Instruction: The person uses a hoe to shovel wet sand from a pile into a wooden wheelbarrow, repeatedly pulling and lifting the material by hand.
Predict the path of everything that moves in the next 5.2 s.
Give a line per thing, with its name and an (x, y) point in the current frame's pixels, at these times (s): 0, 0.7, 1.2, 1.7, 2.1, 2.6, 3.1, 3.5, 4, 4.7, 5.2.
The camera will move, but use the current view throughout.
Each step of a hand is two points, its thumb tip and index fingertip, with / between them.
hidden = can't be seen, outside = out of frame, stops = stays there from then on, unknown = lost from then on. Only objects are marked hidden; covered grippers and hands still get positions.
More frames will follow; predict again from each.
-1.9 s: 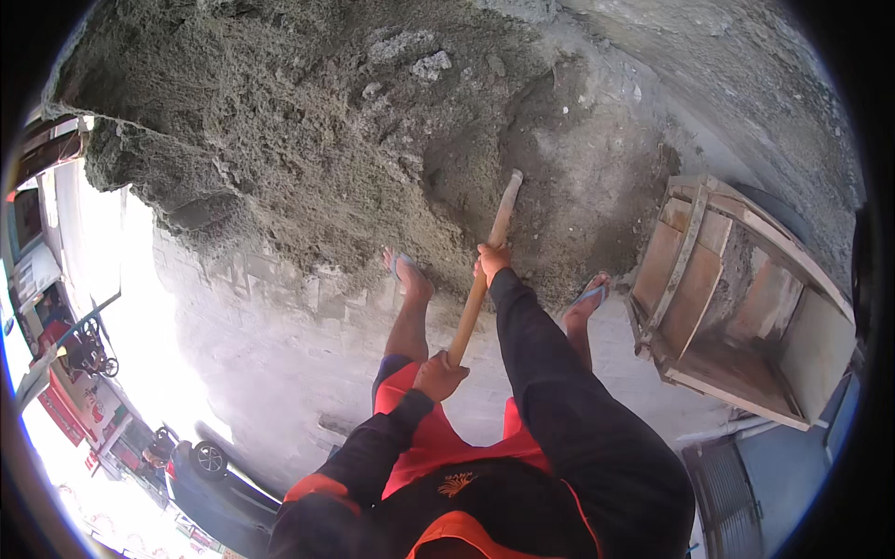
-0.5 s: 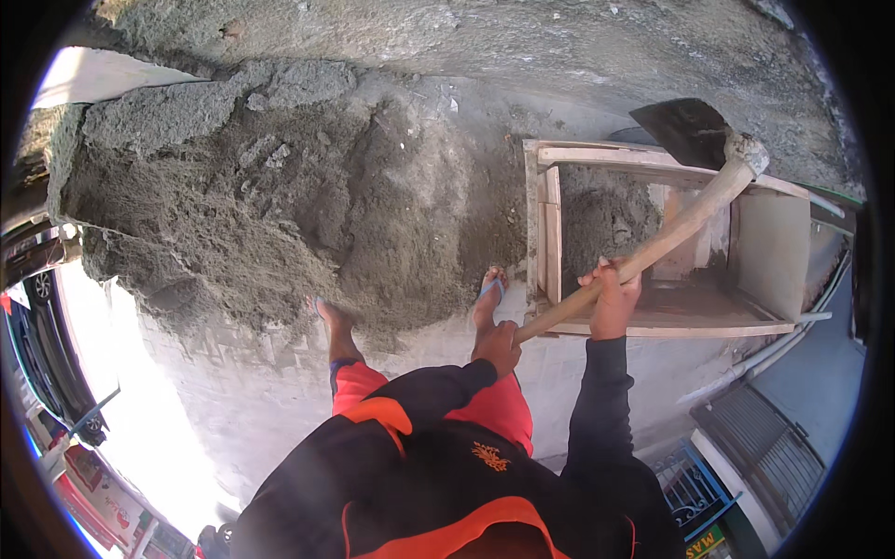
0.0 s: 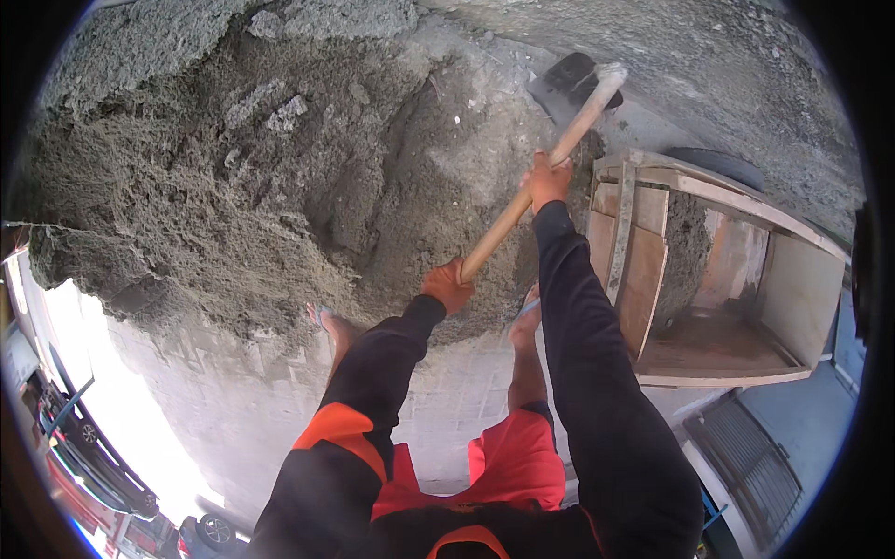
wooden-handled hoe: (552, 165) (537, 303) (747, 367) (787, 303) (646, 180) (600, 129) (597, 116) (528, 148) (562, 217) (745, 371) (676, 346)
left hand: (472, 286)/(463, 274) (548, 402)/(557, 422) (681, 505)/(654, 504) (638, 398)/(634, 382) (533, 421)/(504, 410) (507, 169)/(502, 161) (539, 145)/(533, 140) (487, 208)/(473, 196) (538, 232)/(516, 272) (763, 359)/(755, 364) (695, 333)/(688, 334)
right hand: (539, 151)/(554, 154) (511, 260)/(513, 266) (731, 398)/(731, 378) (776, 342)/(780, 327) (629, 205)/(630, 204) (586, 121)/(590, 130) (583, 111)/(591, 125) (516, 141)/(525, 155) (554, 219)/(552, 229) (749, 425)/(754, 418) (665, 441)/(674, 432)

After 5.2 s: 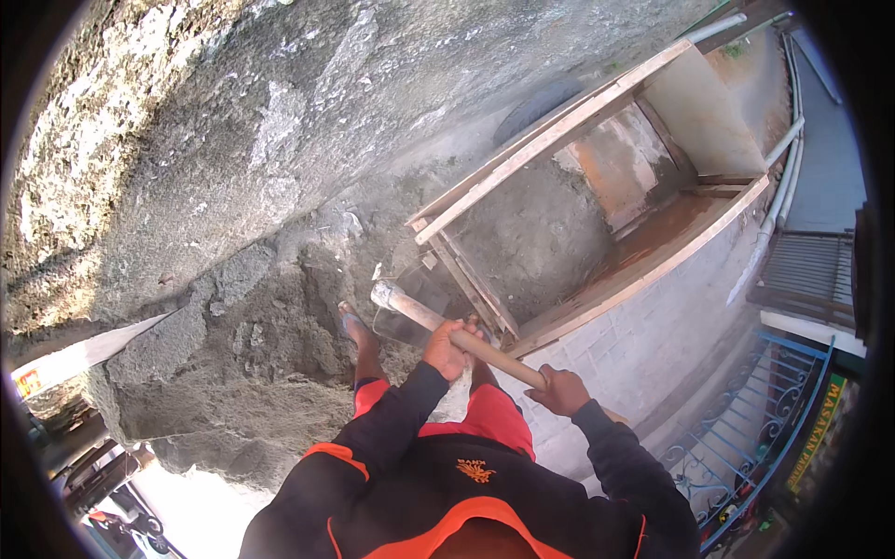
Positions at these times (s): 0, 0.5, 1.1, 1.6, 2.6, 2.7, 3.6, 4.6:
wooden-handled hoe: (459, 337) (391, 343) (377, 359) (384, 333) (481, 299) (471, 297) (467, 232) (447, 241)
wooden box wheelbarrow: (587, 196) (587, 196) (571, 198) (570, 213) (568, 232) (540, 233) (533, 236) (509, 236)
left hand: (463, 322)/(464, 324) (387, 319)/(388, 324) (380, 344)/(381, 348) (395, 334)/(397, 336) (420, 231)/(420, 226) (391, 229)/(378, 229) (409, 229)/(414, 221) (442, 220)/(445, 212)
right hand: (529, 395)/(546, 382) (492, 252)/(488, 262) (451, 182)/(452, 187) (468, 206)/(473, 213) (477, 331)/(487, 321) (464, 310)/(480, 313) (465, 252)/(476, 242) (444, 254)/(462, 260)

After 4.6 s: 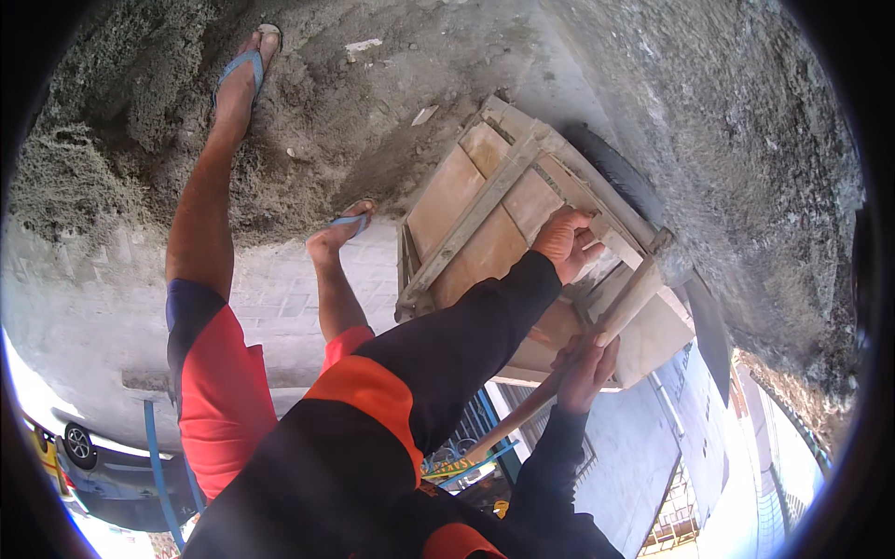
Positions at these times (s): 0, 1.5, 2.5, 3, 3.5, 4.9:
wooden-handled hoe: (615, 319) (585, 295) (562, 305) (453, 391) (488, 367) (534, 21)
wooden box wheelbarrow: (538, 245) (571, 266) (570, 272) (564, 276) (549, 269) (549, 269)
left hand: (587, 218)/(589, 207) (529, 172)/(550, 186) (534, 167)/(549, 185) (556, 172)/(533, 171) (347, 385)/(349, 371) outside
right hand: (607, 335)/(591, 339) (568, 318)/(587, 303) (547, 326)/(561, 318) (451, 413)/(460, 392) (480, 398)/(465, 363) (523, 13)/(510, 8)

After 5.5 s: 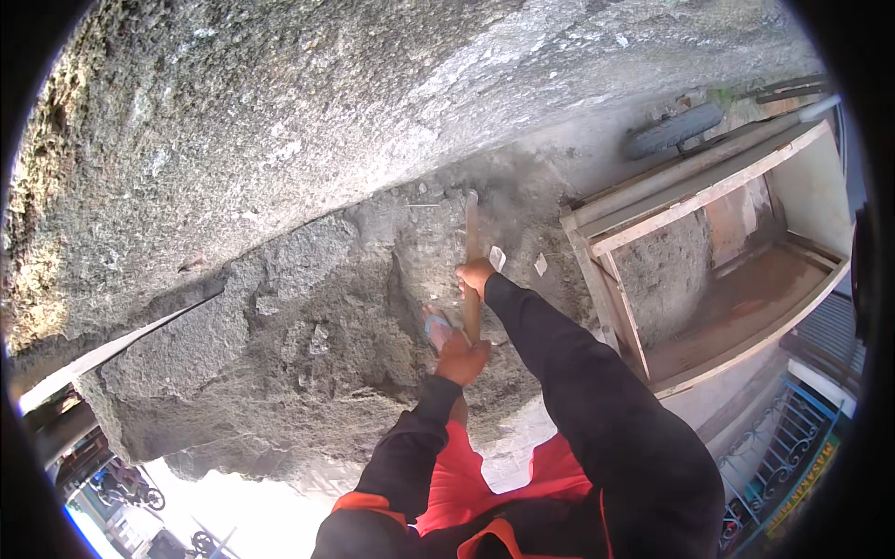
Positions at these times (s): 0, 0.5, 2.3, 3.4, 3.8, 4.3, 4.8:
wooden-handled hoe: (473, 268) (551, 344) (554, 209) (503, 320) (633, 375) (624, 404) (551, 270)
left hand: (481, 343)/(463, 336) (491, 340)/(513, 355) (539, 296)/(536, 293) (523, 371)/(537, 381) (554, 325)/(585, 324) (619, 381)/(622, 383) (590, 384)/(586, 377)
right hand: (455, 269)/(459, 272) (548, 363)/(556, 360) (539, 225)/(554, 226) (495, 341)/(501, 342) (678, 427)/(667, 412) (703, 463)/(709, 448) (562, 311)/(561, 331)

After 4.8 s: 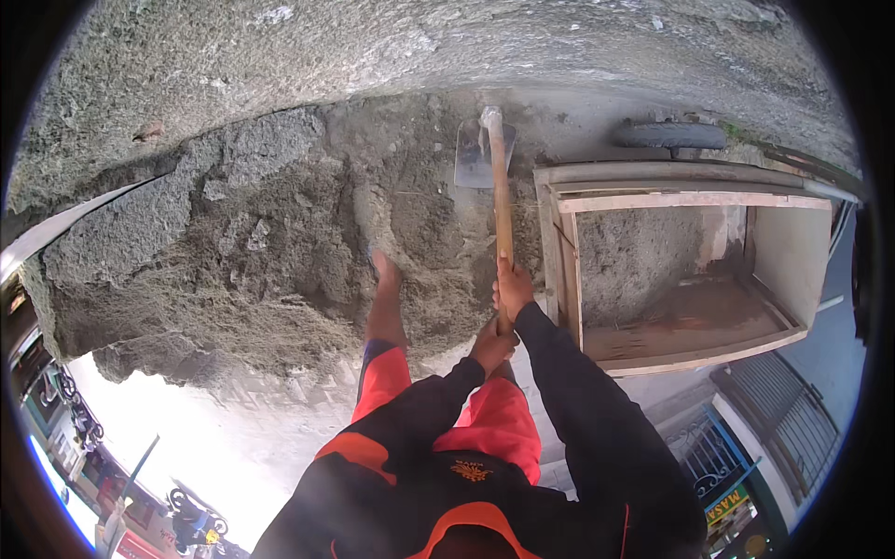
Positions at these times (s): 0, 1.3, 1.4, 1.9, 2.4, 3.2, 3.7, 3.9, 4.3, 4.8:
wooden-handled hoe: (502, 210) (484, 285) (490, 296) (678, 351) (493, 300) (512, 222) (495, 305) (500, 310) (579, 334) (613, 389)
left hand: (517, 336)/(515, 329) (460, 311)/(470, 331) (456, 289)/(471, 309) (677, 322)/(676, 334) (494, 302)/(504, 308) (519, 311)/(513, 309) (502, 363)/(501, 368) (494, 346)/(495, 366) (528, 280)/(544, 292) (632, 378)/(630, 384)
right hand: (504, 254)/(498, 275) (479, 298)/(491, 278) (492, 319)/(502, 290) (720, 397)/(726, 383) (538, 401)/(548, 391) (500, 230)/(515, 235) (481, 310)/(487, 312) (495, 329)/(499, 335) (629, 401)/(634, 376) (657, 428)/(670, 419)

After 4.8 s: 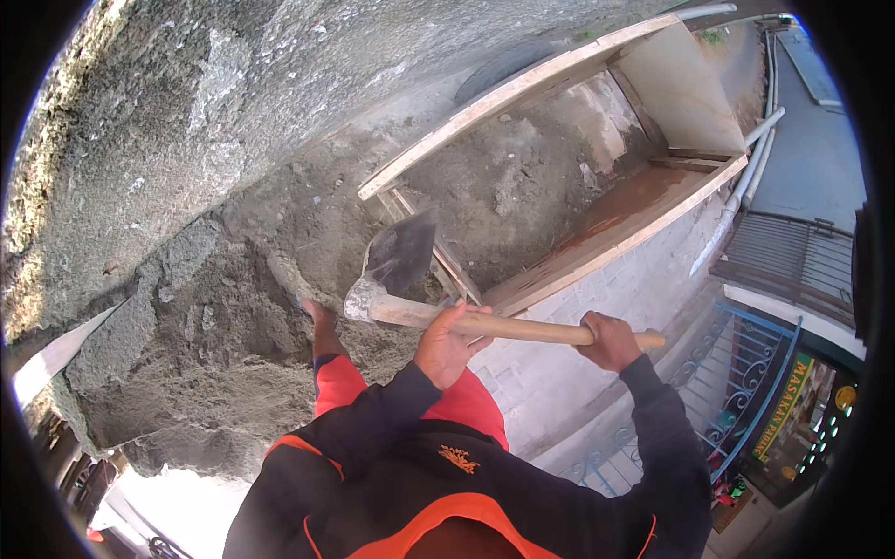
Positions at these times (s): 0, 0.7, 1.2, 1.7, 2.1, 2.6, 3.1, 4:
wooden-handled hoe: (468, 321) (343, 211) (335, 300) (361, 299) (494, 246) (387, 307) (345, 221) (376, 325)
left hand: (453, 299)/(470, 307) (346, 280)/(341, 279) (336, 358)/(331, 360) (333, 302)/(355, 317) (454, 219)/(481, 229) (377, 288)/(391, 296) (365, 286)/(359, 287) (361, 348)/(377, 367)
right hand: (579, 344)/(588, 328) (342, 207)/(349, 208) (336, 297)/(342, 300) (350, 307)/(359, 302) (587, 289)/(581, 265) (470, 365)/(481, 351) (340, 217)/(347, 225) (366, 326)/(370, 332)

